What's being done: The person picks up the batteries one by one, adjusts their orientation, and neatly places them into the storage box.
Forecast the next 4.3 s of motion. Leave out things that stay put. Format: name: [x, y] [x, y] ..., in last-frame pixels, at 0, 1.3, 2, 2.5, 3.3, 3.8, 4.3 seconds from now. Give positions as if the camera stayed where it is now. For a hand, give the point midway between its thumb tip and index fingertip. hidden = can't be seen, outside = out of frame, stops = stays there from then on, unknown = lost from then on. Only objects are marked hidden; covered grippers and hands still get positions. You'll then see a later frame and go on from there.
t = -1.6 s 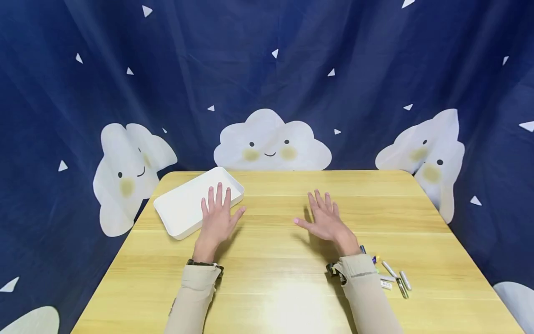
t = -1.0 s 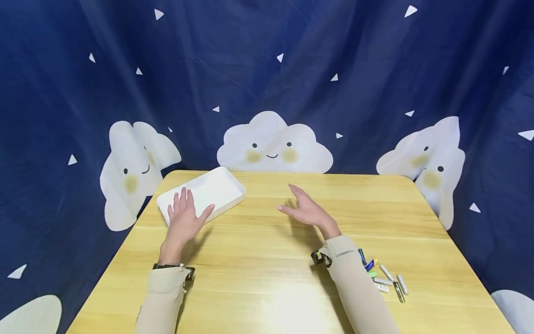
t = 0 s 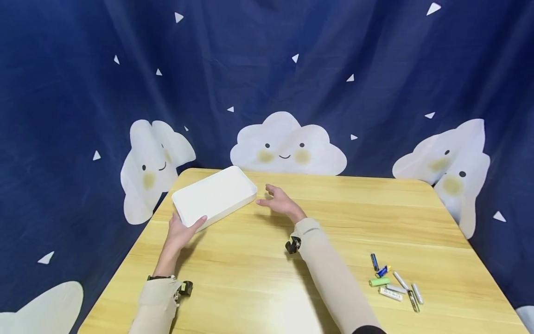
white storage box: [214, 198] [224, 199] [233, 199] [242, 199] [256, 200] [266, 203] [277, 204]
left hand: [188, 214] [197, 215] [206, 214] [214, 213] [228, 212] [237, 212] [248, 211]
right hand: [260, 193] [252, 202] [258, 204] [267, 206] [282, 208] [293, 212] [303, 216]

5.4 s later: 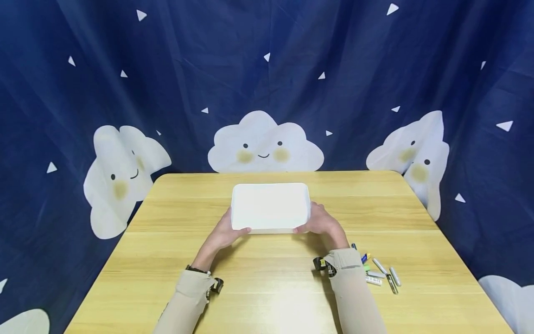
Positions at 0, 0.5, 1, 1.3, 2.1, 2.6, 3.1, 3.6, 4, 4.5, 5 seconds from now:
right hand: [296, 221] [295, 221] [295, 222] [295, 222] [296, 223] [302, 222] [327, 204] [351, 229] [356, 241] [354, 247] [352, 248]

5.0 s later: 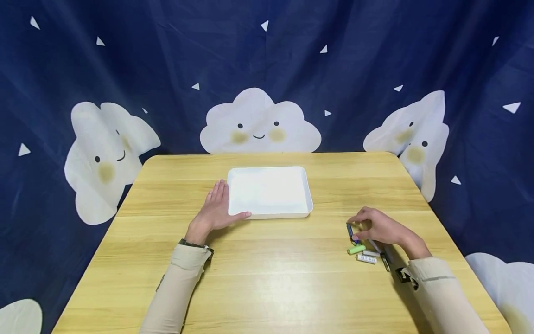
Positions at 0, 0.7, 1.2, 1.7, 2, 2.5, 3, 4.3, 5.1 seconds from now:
blue and black battery: [350, 231] [346, 231] [344, 230] [340, 221] [334, 213] [320, 201] [304, 195] [259, 187] [242, 191]
right hand: [350, 232] [346, 233] [342, 233] [338, 223] [333, 215] [318, 203] [302, 197] [256, 188] [240, 192]

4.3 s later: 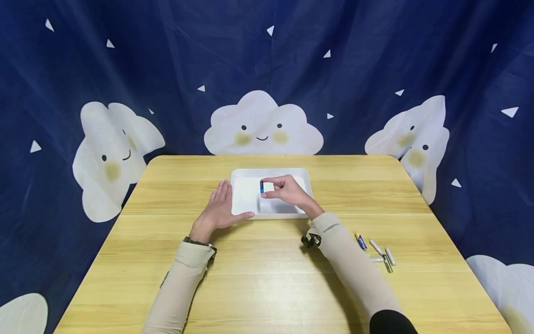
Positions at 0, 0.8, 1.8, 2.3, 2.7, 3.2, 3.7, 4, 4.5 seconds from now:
blue and black battery: [262, 187] [245, 191] [239, 195] stops
right hand: [259, 189] [243, 192] [237, 197] [234, 197] [234, 196] [236, 189] [270, 183] [298, 187] [338, 200]

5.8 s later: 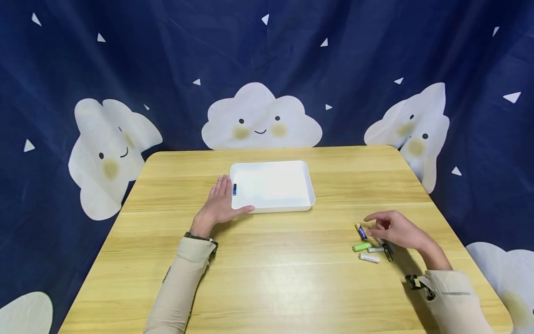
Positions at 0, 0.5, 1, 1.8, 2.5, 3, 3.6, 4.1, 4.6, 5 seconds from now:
green battery: [361, 247] [361, 247] [363, 246] [364, 244] [343, 210] [324, 191] [297, 178] [272, 177] [255, 178] [246, 185]
right hand: [365, 229] [366, 244] [364, 250] [363, 251] [344, 217] [326, 200] [299, 187] [273, 185] [255, 185] [247, 193]

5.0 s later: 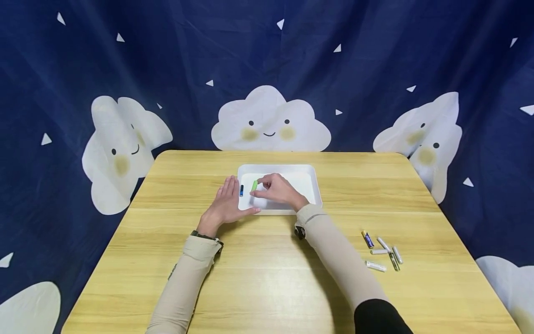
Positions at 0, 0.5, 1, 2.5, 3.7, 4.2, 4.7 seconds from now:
right hand: [255, 194] [252, 197] [245, 195] [250, 189] [360, 201] [392, 222] [400, 239]

